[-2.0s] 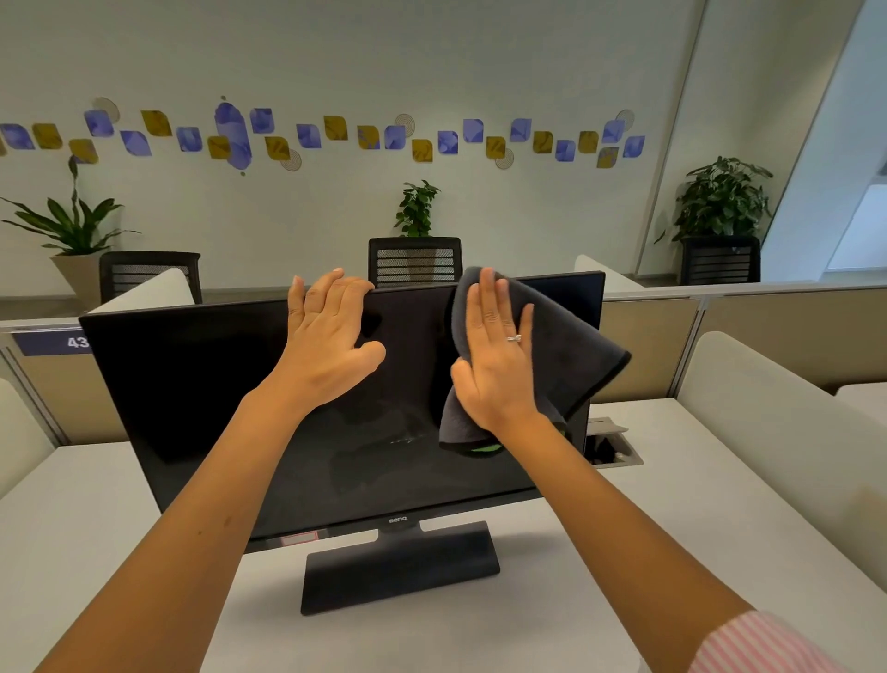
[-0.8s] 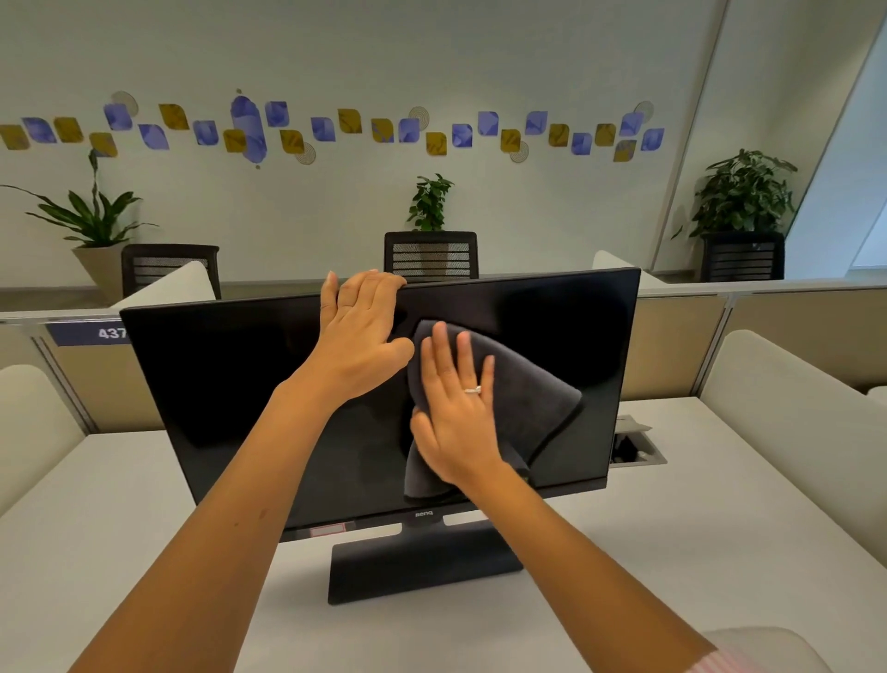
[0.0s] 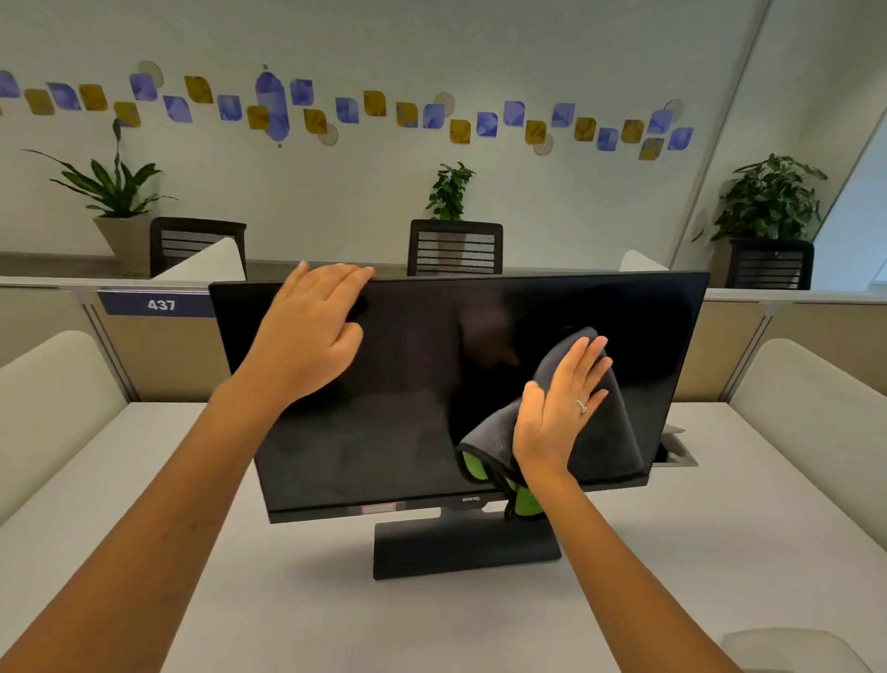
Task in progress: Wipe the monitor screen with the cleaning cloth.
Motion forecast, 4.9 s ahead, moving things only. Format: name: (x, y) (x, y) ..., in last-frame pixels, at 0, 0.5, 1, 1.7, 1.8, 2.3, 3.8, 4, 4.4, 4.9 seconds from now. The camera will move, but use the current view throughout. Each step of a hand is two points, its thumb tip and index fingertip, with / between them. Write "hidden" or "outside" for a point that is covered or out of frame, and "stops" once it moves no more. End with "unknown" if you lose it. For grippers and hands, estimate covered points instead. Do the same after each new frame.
gray and green cleaning cloth: (561, 423) (431, 387) (427, 442) (425, 405) (392, 400) (347, 461) (311, 471) (289, 441) (288, 372) (357, 358)
left hand: (350, 317)/(366, 268) (276, 328)/(295, 272) (276, 327)/(297, 272) (238, 390)/(213, 305) (240, 412)/(214, 337) (217, 421)/(241, 387) (211, 426)/(236, 400) (213, 423)/(240, 399) (212, 421)/(248, 408) (219, 417)/(248, 391)
right hand: (538, 374)/(584, 338) (371, 379)/(401, 310) (375, 441)/(385, 380) (383, 365)/(425, 313) (351, 369)/(388, 310) (292, 469)/(275, 411) (263, 459)/(263, 410) (239, 416)/(244, 369) (228, 348)/(224, 290) (318, 326)/(333, 269)

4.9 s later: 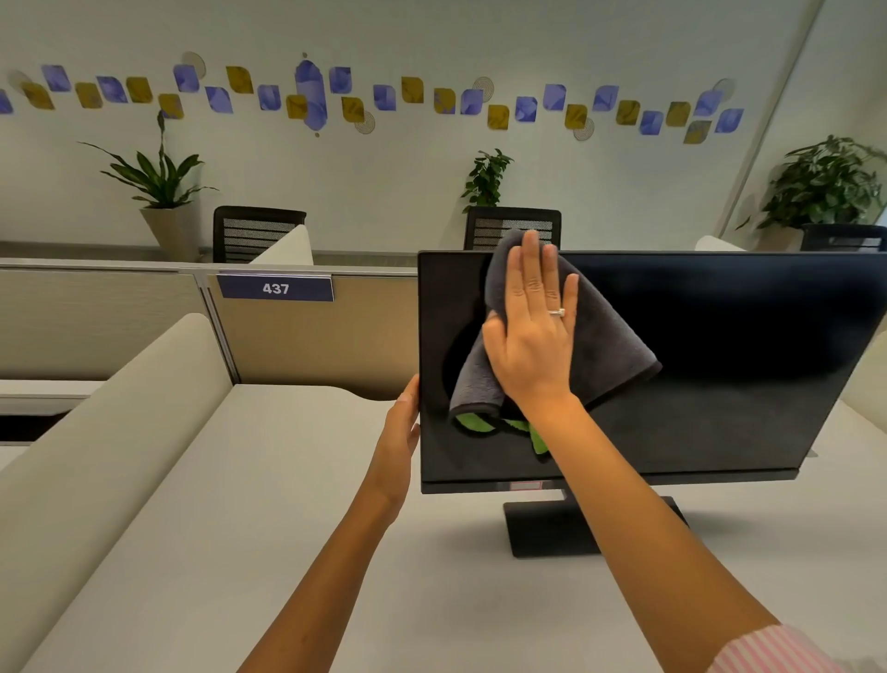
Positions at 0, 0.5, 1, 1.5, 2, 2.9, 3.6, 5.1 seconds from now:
gray and green cleaning cloth: (552, 337) (633, 378) (500, 406) (557, 453) (502, 440) (520, 526) (529, 526) (598, 517)
left hand: (408, 395)/(422, 370) (415, 395)/(420, 371) (411, 399)/(421, 374) (418, 403)/(434, 386) (405, 425)/(427, 407) (416, 424)/(428, 402) (424, 429)/(435, 406) (440, 426)/(420, 407)
right hand: (508, 305)/(531, 247) (594, 339)/(633, 290) (439, 393)/(439, 341) (494, 450)/(503, 395) (439, 436)/(443, 386) (465, 525)/(460, 484) (469, 511)/(467, 486) (538, 501)/(536, 482)

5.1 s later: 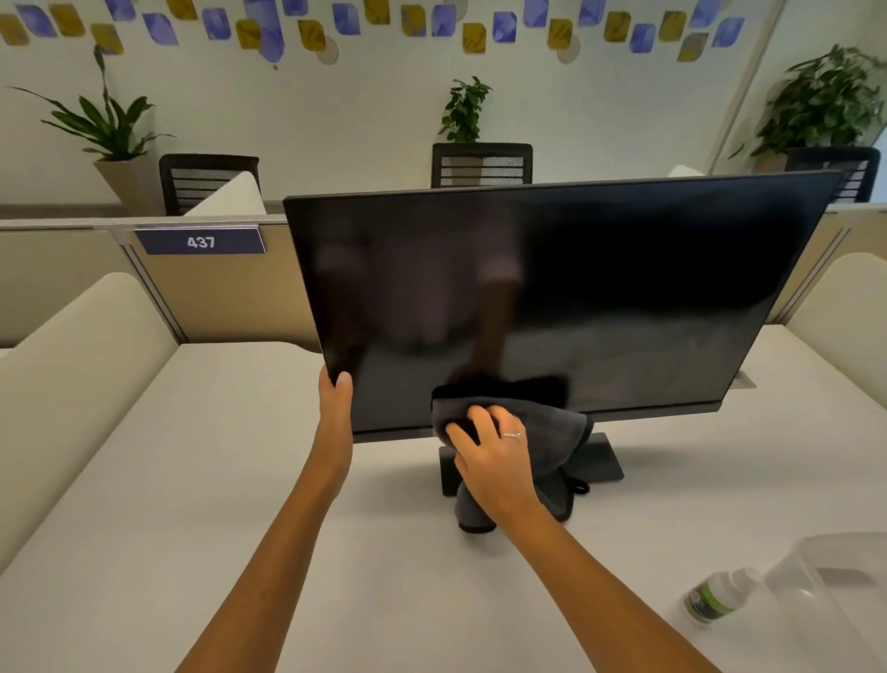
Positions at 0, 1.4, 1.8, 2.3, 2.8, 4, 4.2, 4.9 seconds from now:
gray and green cleaning cloth: (516, 455) (598, 443) (619, 394) (621, 441) (675, 398) (745, 354) (723, 381) (747, 373)
left hand: (344, 376)/(331, 359) (398, 317)/(359, 275) (567, 215)/(554, 149) (593, 202)/(573, 178) (598, 209)/(577, 181) (603, 219)/(577, 179) (602, 220)/(579, 180) (589, 224)/(570, 179)
right hand: (460, 444)/(457, 426) (550, 425)/(554, 408) (591, 361)/(597, 346) (581, 423)/(585, 407) (662, 350)/(674, 338) (720, 309)/(729, 292) (681, 362)/(681, 338) (759, 308)/(772, 292)

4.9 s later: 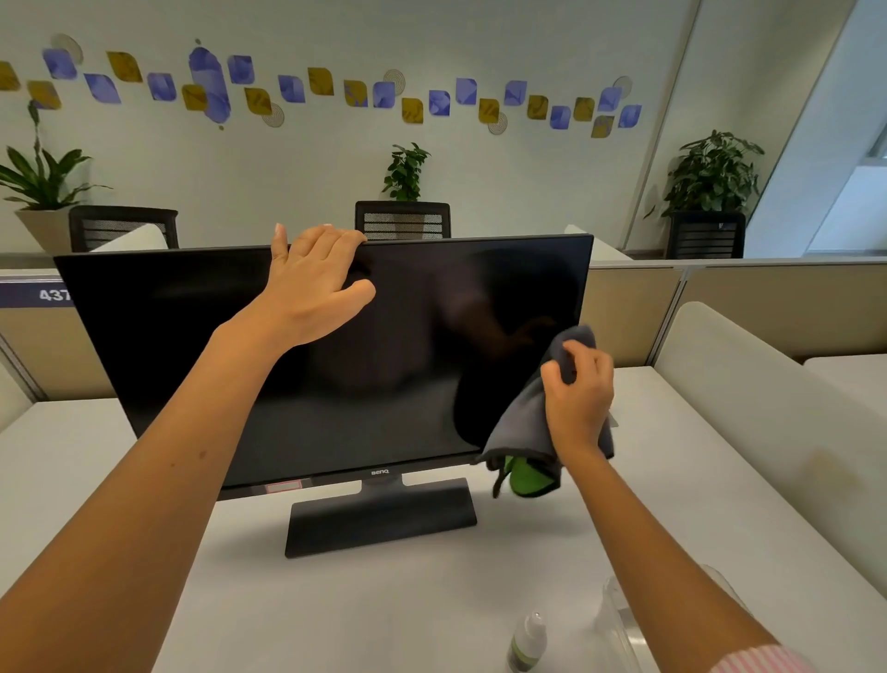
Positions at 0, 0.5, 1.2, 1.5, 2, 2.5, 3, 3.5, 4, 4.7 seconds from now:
gray and green cleaning cloth: (552, 413) (557, 393) (534, 478) (544, 436) (560, 330) (559, 317) (487, 315) (490, 330) (505, 325) (320, 321)
left hand: (364, 280)/(361, 239) (365, 278)/(363, 239) (362, 285)/(362, 242) (362, 287)/(364, 243) (359, 293)/(365, 240) (359, 293)/(363, 237) (360, 294)/(365, 233) (359, 293)/(364, 230) (266, 291)/(278, 230) (106, 350)/(53, 274)
right hand: (555, 353)/(567, 339) (552, 333)/(567, 324) (543, 432)/(551, 419) (555, 382)/(563, 371) (571, 269)/(580, 255) (564, 251)/(572, 237) (443, 270)/(444, 252) (476, 274)/(482, 256) (491, 266)/(503, 250) (268, 283)/(272, 261)

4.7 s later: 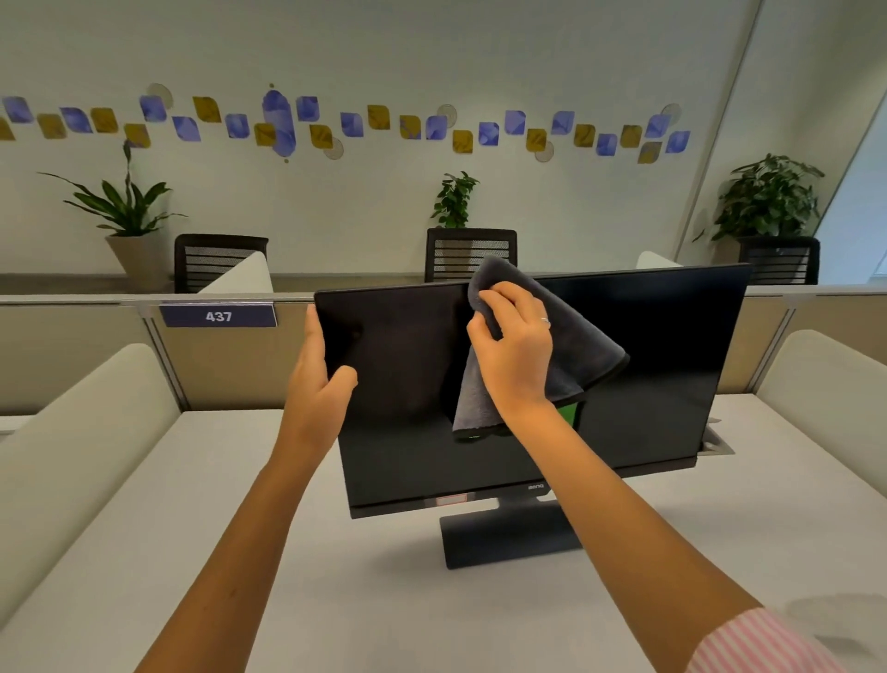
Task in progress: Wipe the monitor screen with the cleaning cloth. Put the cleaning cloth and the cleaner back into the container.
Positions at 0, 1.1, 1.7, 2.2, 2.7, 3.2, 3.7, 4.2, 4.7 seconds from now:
gray and green cleaning cloth: (529, 347) (389, 410) (409, 528) (412, 553) (379, 597) (484, 643) outside outside outside
left hand: (351, 369)/(316, 304) (264, 343)/(310, 318) (276, 348)/(315, 322) (296, 366)/(322, 330) (280, 488)/(291, 452) (430, 618)/(460, 639) outside outside outside
right hand: (483, 313)/(487, 293) (324, 383)/(325, 369) (340, 524)/(341, 499) (357, 519)/(351, 508) (380, 517)/(380, 499) (499, 546)/(497, 522) (680, 660)/(645, 653) outside outside

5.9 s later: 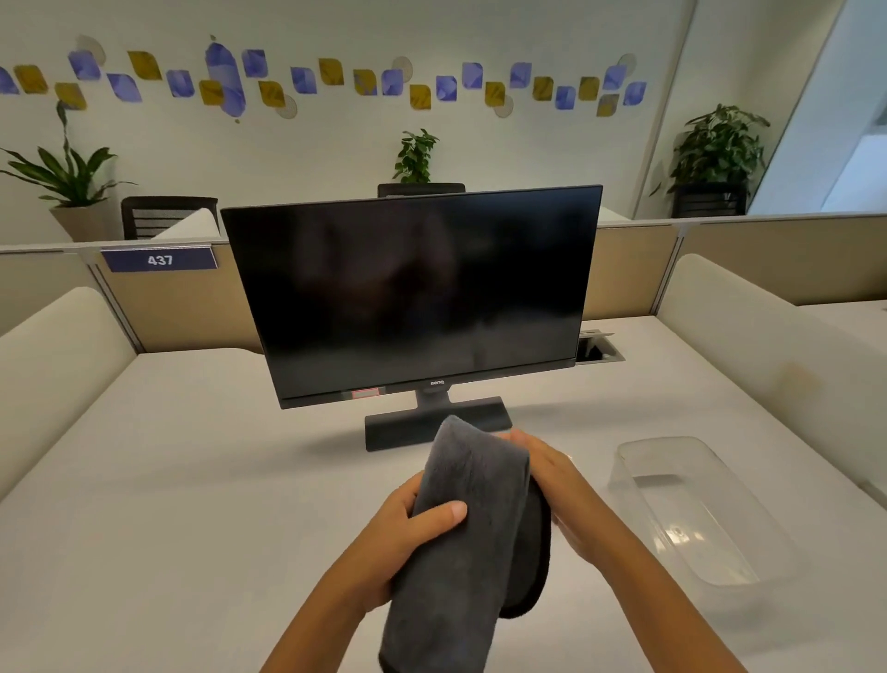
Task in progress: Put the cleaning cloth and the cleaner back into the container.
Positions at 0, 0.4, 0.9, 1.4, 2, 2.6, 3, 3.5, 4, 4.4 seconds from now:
gray and green cleaning cloth: (464, 544) (627, 512) (724, 469) (738, 507) (743, 506) (731, 513) (750, 514) stops
small white cleaner spray bottle: (558, 481) (558, 481) (558, 481) (558, 481) (558, 481) (558, 481) (558, 481) (564, 489) (668, 415) (640, 462)
left hand: (475, 505)/(473, 476) (605, 464)/(575, 447) (651, 516)/(615, 476) (682, 537)/(650, 488) (685, 532)/(649, 487) (681, 533)/(644, 487) (684, 534)/(647, 491) (705, 524)/(640, 529) (688, 541)/(644, 507) (689, 543)/(644, 506)
right hand: (509, 441)/(488, 449) (618, 486)/(601, 462) (696, 439)/(690, 428) (695, 478)/(699, 476) (664, 495)/(652, 461) (670, 530)/(652, 472) (633, 456)/(626, 449) (566, 470)/(555, 458) (683, 390)/(678, 383) (650, 438)/(644, 433)

